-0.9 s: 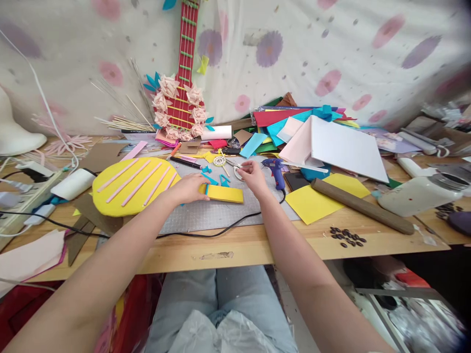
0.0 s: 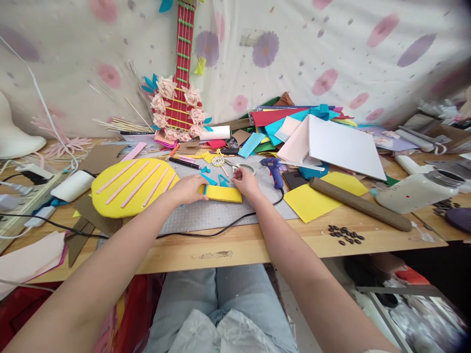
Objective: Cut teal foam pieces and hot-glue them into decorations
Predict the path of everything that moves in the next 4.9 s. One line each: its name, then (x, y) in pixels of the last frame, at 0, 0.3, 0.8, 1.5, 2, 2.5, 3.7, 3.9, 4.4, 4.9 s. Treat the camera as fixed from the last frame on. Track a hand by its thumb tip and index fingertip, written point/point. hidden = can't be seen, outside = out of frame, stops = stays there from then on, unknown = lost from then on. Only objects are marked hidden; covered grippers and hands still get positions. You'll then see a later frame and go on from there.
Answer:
yellow foam guitar with pink stripes: (146, 185) (148, 185) (137, 185) stops
blue hot glue gun: (274, 169) (274, 169) (274, 169) (274, 169) (274, 169) (274, 169) (273, 166) (276, 160) (234, 177) (234, 178)
small teal foam strip: hidden hidden hidden (182, 190) (182, 190) (182, 190) (203, 176) (199, 174) (201, 178) (202, 179)
left hand: (208, 198)/(209, 186) (207, 201)/(211, 181) (194, 202)/(204, 183) (181, 171)/(178, 174) (181, 173)/(180, 177) (182, 176)/(183, 179) (207, 174)/(205, 174) (201, 172)/(201, 172) (202, 174)/(200, 175) (204, 175)/(201, 176)
right hand: (232, 180)/(234, 175) (230, 181)/(229, 176) (233, 176)/(236, 175) (224, 166)/(224, 156) (208, 199)/(209, 183) (209, 201)/(209, 184) (266, 169)/(275, 169) (263, 163)/(266, 166) (225, 183)/(231, 190) (226, 184)/(232, 188)

